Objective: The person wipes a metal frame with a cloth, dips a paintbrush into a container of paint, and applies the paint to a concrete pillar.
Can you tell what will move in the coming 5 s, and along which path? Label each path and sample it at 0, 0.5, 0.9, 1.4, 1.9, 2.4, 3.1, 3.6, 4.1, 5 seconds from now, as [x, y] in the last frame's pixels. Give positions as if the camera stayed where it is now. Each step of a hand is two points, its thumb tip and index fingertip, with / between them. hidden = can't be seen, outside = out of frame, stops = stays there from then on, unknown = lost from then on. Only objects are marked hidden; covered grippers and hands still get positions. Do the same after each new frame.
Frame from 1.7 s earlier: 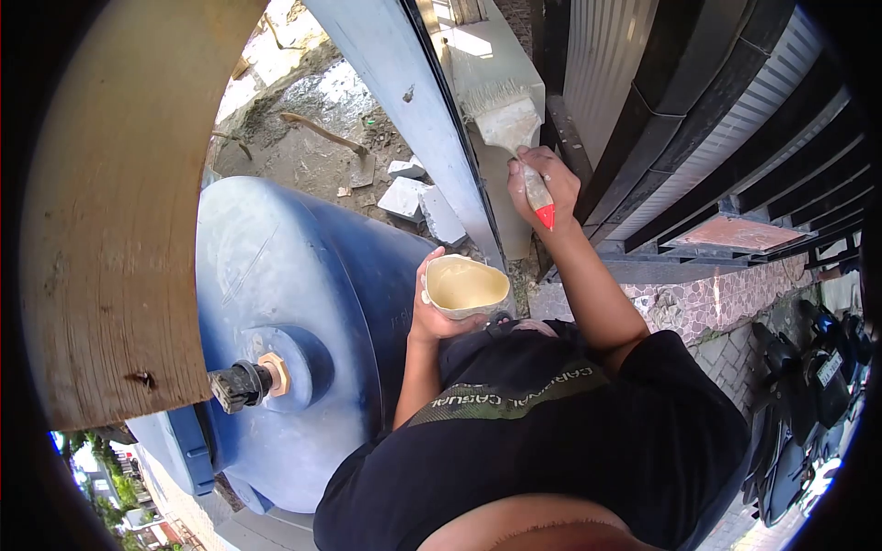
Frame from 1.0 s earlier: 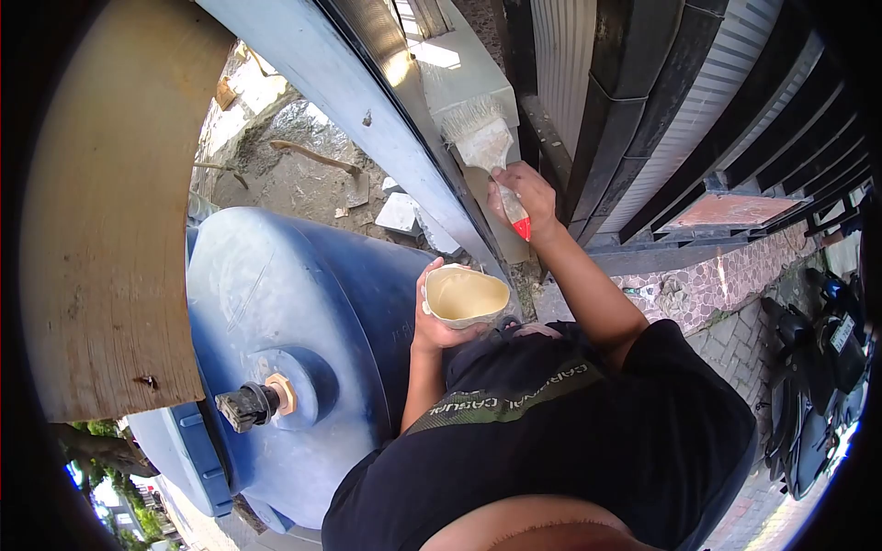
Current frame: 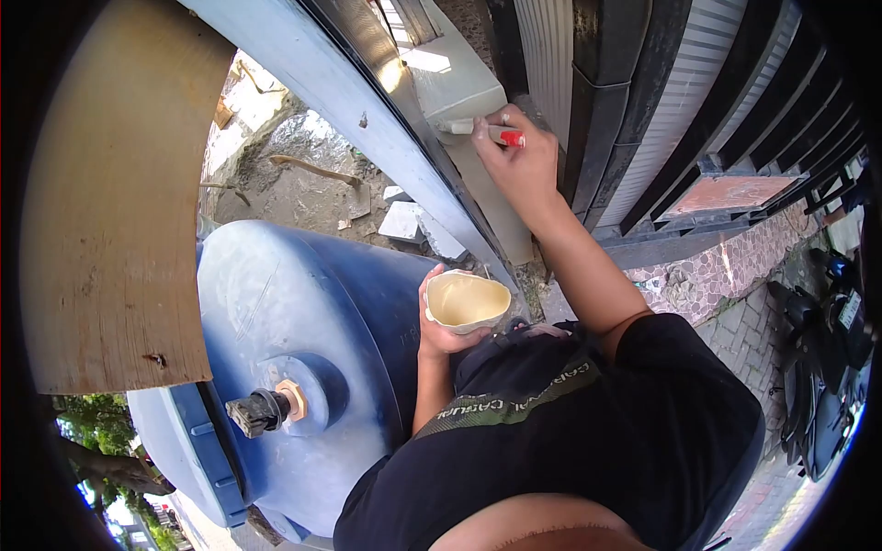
wide paintbrush with red-tipped handle: [481, 131] [496, 139] [516, 156] [503, 183] [505, 190] [527, 141] [519, 131] [591, 259] [619, 280] [576, 293]
cream plastic paint container: [466, 302] [458, 305] [466, 302] [465, 303] [463, 303] [466, 303] [473, 304] [499, 299] [563, 341] [514, 362]
left hand: [492, 334]/[440, 265] [481, 335]/[427, 272] [486, 336]/[436, 271] [485, 336]/[436, 269] [485, 336]/[435, 270] [487, 332]/[438, 269] [496, 336]/[445, 269] [535, 315]/[459, 278] [602, 348]/[517, 329] [554, 371]/[470, 340]
right hand: [479, 128]/[493, 130] [493, 163]/[503, 154] [513, 176]/[525, 171] [503, 198]/[508, 192] [507, 201]/[513, 193] [524, 156]/[533, 150] [517, 150]/[525, 141] [597, 274]/[600, 264] [627, 291]/[624, 273] [571, 289]/[585, 284]

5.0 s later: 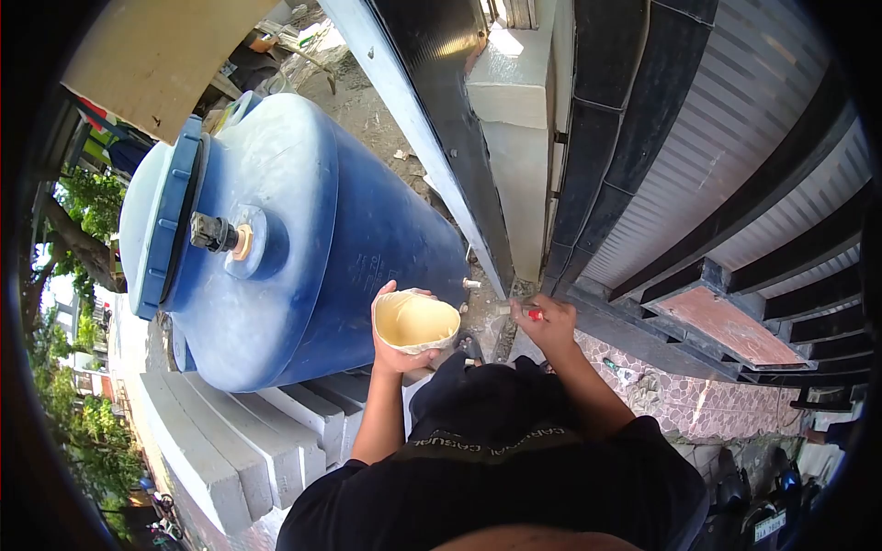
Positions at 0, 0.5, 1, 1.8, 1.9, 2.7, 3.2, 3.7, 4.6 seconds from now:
wide paintbrush with red-tipped handle: [517, 310] [523, 241] [534, 190] [505, 311] [513, 317] [528, 297] [506, 188] [497, 144] [517, 138]
cream plastic paint container: [415, 322] [381, 304] [385, 299] [420, 281] [424, 283] [430, 302] [394, 280] [383, 278] [382, 271]
left hand: [441, 353]/[394, 281] [403, 338]/[367, 262] [399, 335]/[373, 255] [441, 322]/[397, 231] [445, 322]/[399, 232] [456, 334]/[405, 256] [406, 318]/[380, 235] [390, 316]/[375, 233] [384, 310]/[378, 228]
right hand: [515, 305]/[530, 308] [518, 268]/[529, 252] [538, 218]/[544, 198] [498, 332]/[504, 310] [505, 342]/[510, 320] [530, 324]/[536, 301] [500, 222]/[509, 203] [486, 173]/[491, 158] [507, 170]/[512, 158]

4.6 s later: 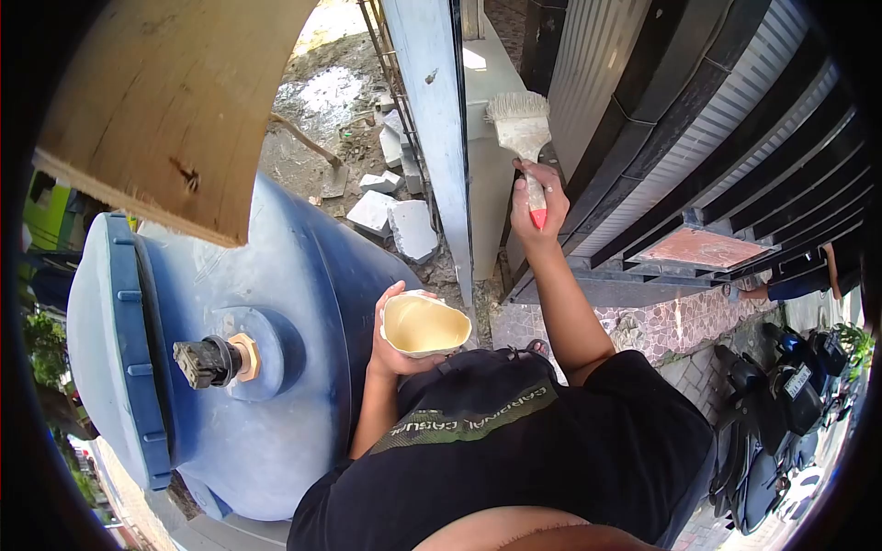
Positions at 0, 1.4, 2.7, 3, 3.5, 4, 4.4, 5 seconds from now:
wide paintbrush with red-tipped handle: [526, 152] [530, 123] [634, 291] [653, 271] [638, 309] [637, 327] [630, 331] [660, 315]
cream plastic paint container: [425, 325] [432, 323] [527, 320] [561, 318] [573, 322] [591, 331] [590, 331] [579, 329]
left hand: [444, 363]/[399, 282] [455, 359]/[408, 279] [558, 332]/[486, 302] [579, 343]/[532, 296] [588, 347]/[546, 295] [597, 354]/[578, 296] [598, 354]/[578, 295] [597, 350]/[559, 292]
right hand: [521, 185]/[528, 172] [532, 119]/[533, 118] [664, 305]/[652, 284] [696, 280]/[677, 255] [657, 302]/[646, 292] [649, 328]/[635, 325] [640, 336]/[626, 329] [667, 324]/[661, 310]

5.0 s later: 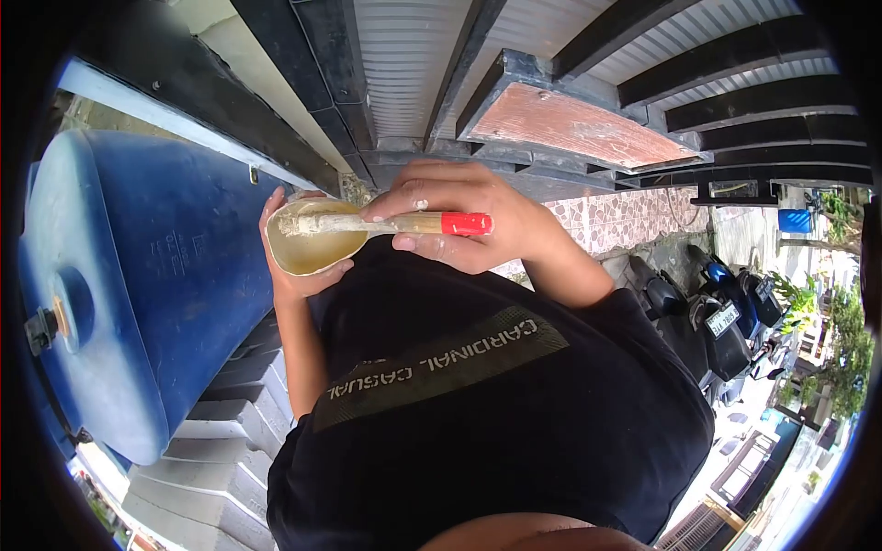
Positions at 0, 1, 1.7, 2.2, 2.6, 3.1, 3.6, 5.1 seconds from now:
wide paintbrush with red-tipped handle: [379, 223] [474, 226] [417, 209] [417, 201] [433, 198] [455, 200] [427, 209] [286, 179]
cream plastic paint container: [316, 237] [356, 217] [347, 212] [355, 201] [374, 203] [392, 206] [393, 207] [251, 214]
left hand: [354, 266]/[281, 189] [395, 251]/[338, 161] [377, 243]/[325, 172] [377, 234]/[332, 163] [392, 239]/[354, 163] [406, 238]/[381, 172] [408, 242]/[388, 174] [286, 226]/[234, 189]
right hand: [403, 241]/[377, 214] [496, 244]/[493, 225] [467, 198]/[448, 195] [455, 181]/[441, 191] [472, 171]/[458, 184] [478, 191]/[476, 189] [436, 219]/[434, 207] [329, 183]/[322, 168]

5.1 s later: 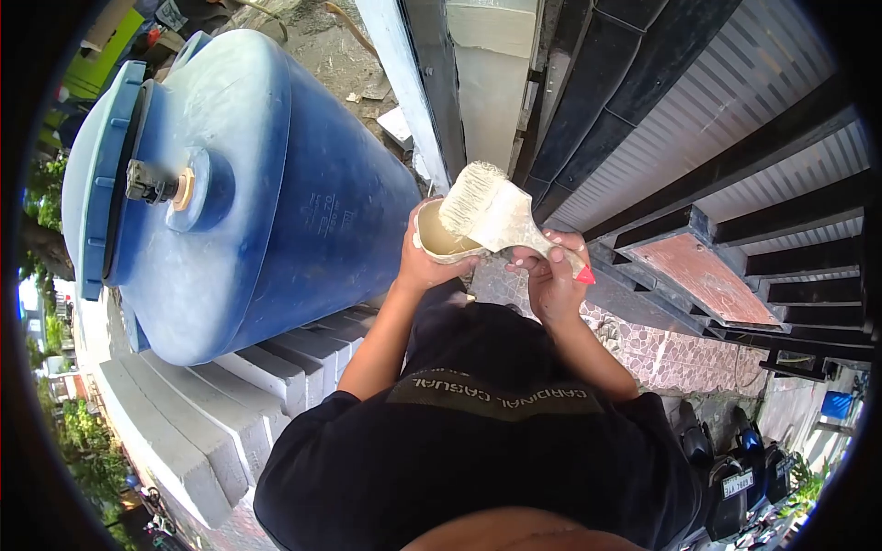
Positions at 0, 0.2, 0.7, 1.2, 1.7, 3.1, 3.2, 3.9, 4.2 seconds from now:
wide paintbrush with red-tipped handle: [518, 229] [502, 193] [509, 139] [507, 111] [503, 110] [500, 113] [502, 118] [508, 113] [501, 143]
cream plastic paint container: [448, 231] [432, 202] [406, 190] [412, 202] [422, 205] [417, 204] [418, 204] [406, 197] [409, 198]
left hand: [474, 259]/[442, 202] [459, 232]/[432, 174] [433, 225]/[412, 160] [432, 243]/[419, 168] [432, 243]/[428, 170] [429, 244]/[421, 170] [427, 245]/[421, 171] [421, 235]/[409, 154] [421, 238]/[410, 156]
right hand: [555, 252]/[550, 237] [531, 223]/[532, 211] [518, 174]/[522, 159] [514, 141]/[519, 130] [503, 139]/[512, 130] [495, 140]/[506, 135] [499, 138]/[507, 134] [508, 129]/[518, 126] [500, 158]/[507, 152]

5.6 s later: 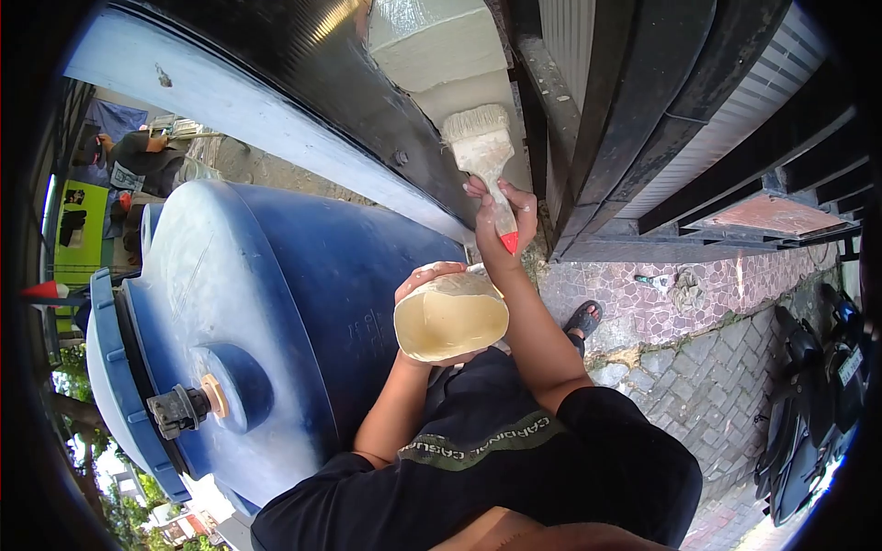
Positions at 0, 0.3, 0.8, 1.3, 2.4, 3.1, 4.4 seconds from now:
wide paintbrush with red-tipped handle: [488, 171] [473, 155] [466, 152] [468, 150] [483, 174] [511, 203] [512, 134]
right hand: [486, 197]/[498, 187] [469, 179]/[485, 171] [463, 178]/[480, 166] [465, 181]/[480, 167] [484, 196]/[494, 186] [511, 217]/[518, 210] [524, 153]/[535, 137]

